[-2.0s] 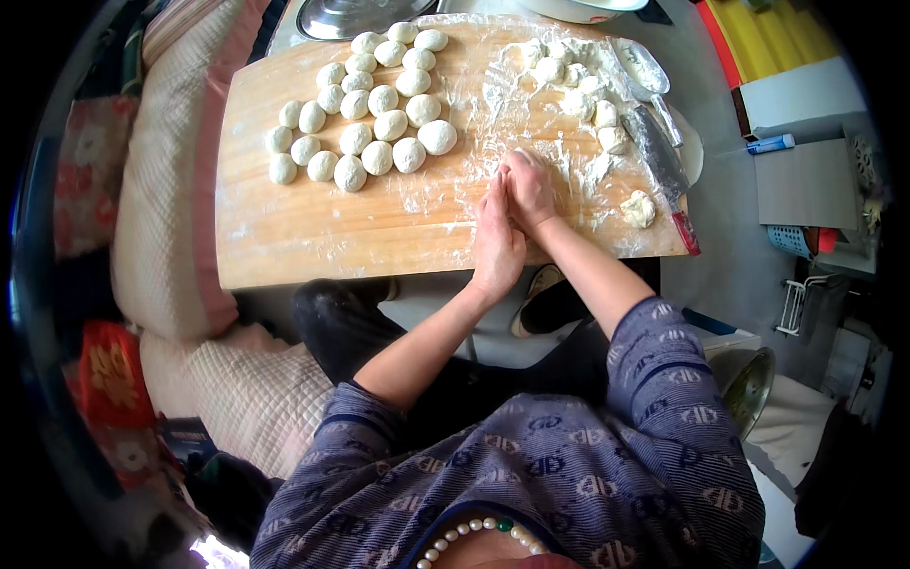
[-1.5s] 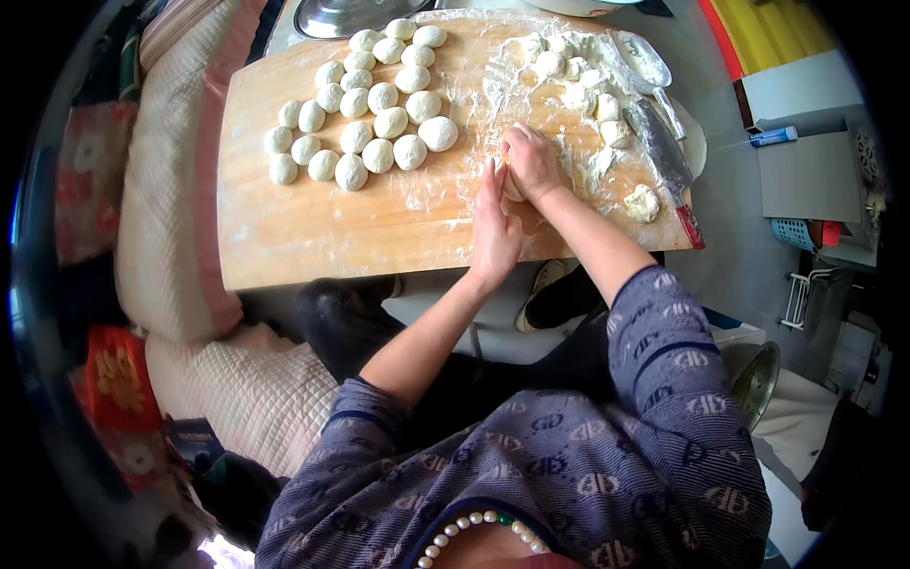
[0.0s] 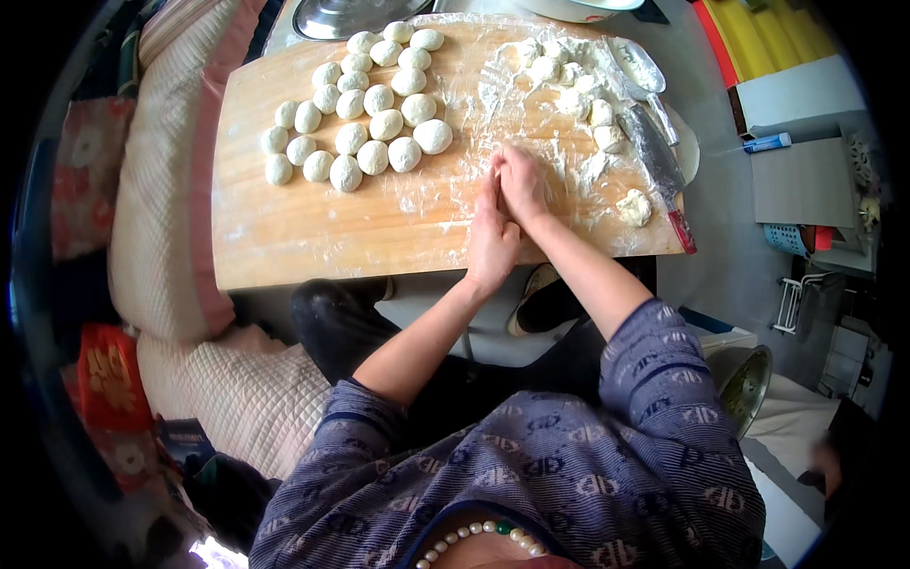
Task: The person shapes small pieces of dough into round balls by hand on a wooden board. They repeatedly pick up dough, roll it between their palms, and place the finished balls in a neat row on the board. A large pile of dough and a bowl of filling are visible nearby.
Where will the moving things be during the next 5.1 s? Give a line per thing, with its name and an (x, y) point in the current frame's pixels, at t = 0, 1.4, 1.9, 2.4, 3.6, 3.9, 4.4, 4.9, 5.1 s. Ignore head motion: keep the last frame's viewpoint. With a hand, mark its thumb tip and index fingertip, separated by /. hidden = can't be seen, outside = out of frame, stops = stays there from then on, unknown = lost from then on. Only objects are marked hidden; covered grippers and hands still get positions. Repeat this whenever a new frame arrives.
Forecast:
small piece of white dough: (502, 199) (510, 186) (505, 193) (486, 178) (500, 202) (514, 195) (516, 202) (522, 207) (531, 197)
left hand: (501, 225)/(490, 166) (503, 224)/(491, 164) (493, 216)/(479, 158) (491, 204)/(493, 176) (498, 207)/(505, 185) (493, 202)/(493, 167) (501, 212)/(497, 170) (510, 221)/(508, 175) (510, 220)/(506, 174)
right hand: (502, 157)/(503, 162) (509, 148)/(511, 154) (504, 149)/(498, 139) (501, 163)/(486, 155) (508, 163)/(504, 158) (513, 149)/(508, 136) (511, 153)/(502, 142) (523, 159)/(514, 150) (536, 154)/(530, 145)

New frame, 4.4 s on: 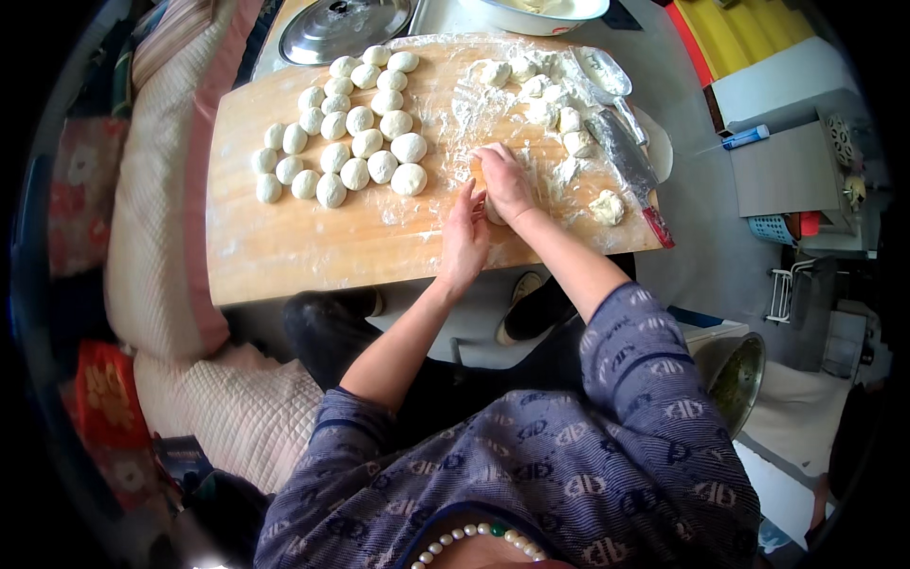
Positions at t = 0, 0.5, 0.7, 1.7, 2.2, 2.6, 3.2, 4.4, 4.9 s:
small piece of white dough: (493, 209) (499, 213) (508, 204) (525, 190) (520, 186) (521, 184) (523, 177) (512, 198) (509, 194)
left hand: (480, 219)/(474, 180) (488, 227)/(483, 183) (488, 226)/(482, 183) (515, 215)/(505, 166) (517, 211)/(508, 160) (521, 202)/(511, 152) (515, 203)/(502, 151) (562, 106)/(563, 93) (503, 140)/(522, 127)
right hand: (486, 162)/(477, 153) (498, 168)/(490, 160) (511, 162)/(505, 155) (524, 146)/(519, 146) (516, 152)/(511, 152) (515, 144)/(512, 146) (525, 138)/(521, 139) (512, 158)/(514, 160) (511, 158)/(511, 161)

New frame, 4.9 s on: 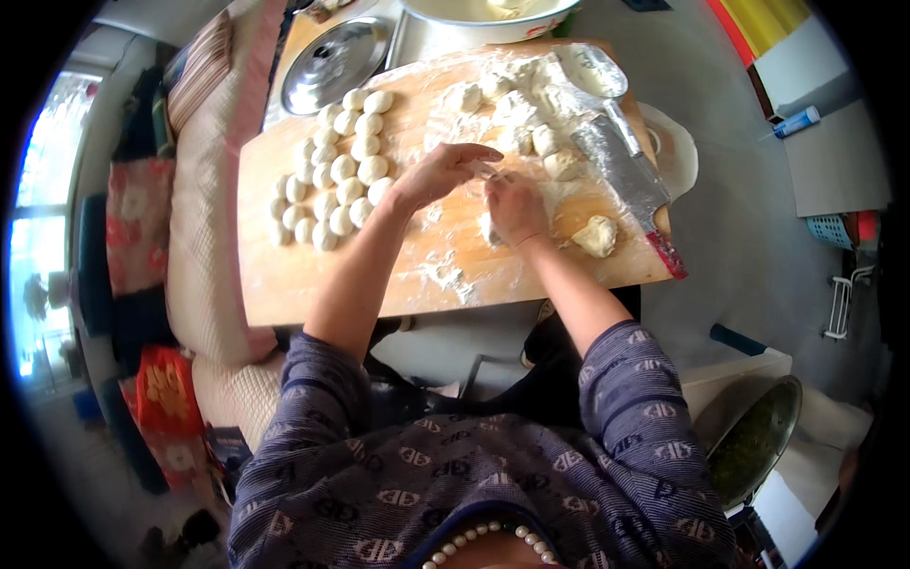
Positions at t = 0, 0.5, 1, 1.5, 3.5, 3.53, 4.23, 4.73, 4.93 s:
left hand: (471, 176)/(493, 156) (466, 254)/(460, 217) (471, 256)/(455, 212) (465, 254)/(451, 203) (479, 263)/(464, 207) (479, 261)/(464, 205) (483, 270)/(469, 209) stops
right hand: (491, 189)/(493, 192) (479, 203)/(479, 204) (487, 189)/(485, 192) (483, 185)/(483, 186) (489, 181)/(491, 188) (489, 178)/(490, 185) (489, 193)/(490, 199) (490, 183)/(489, 188) (490, 189)/(485, 195)

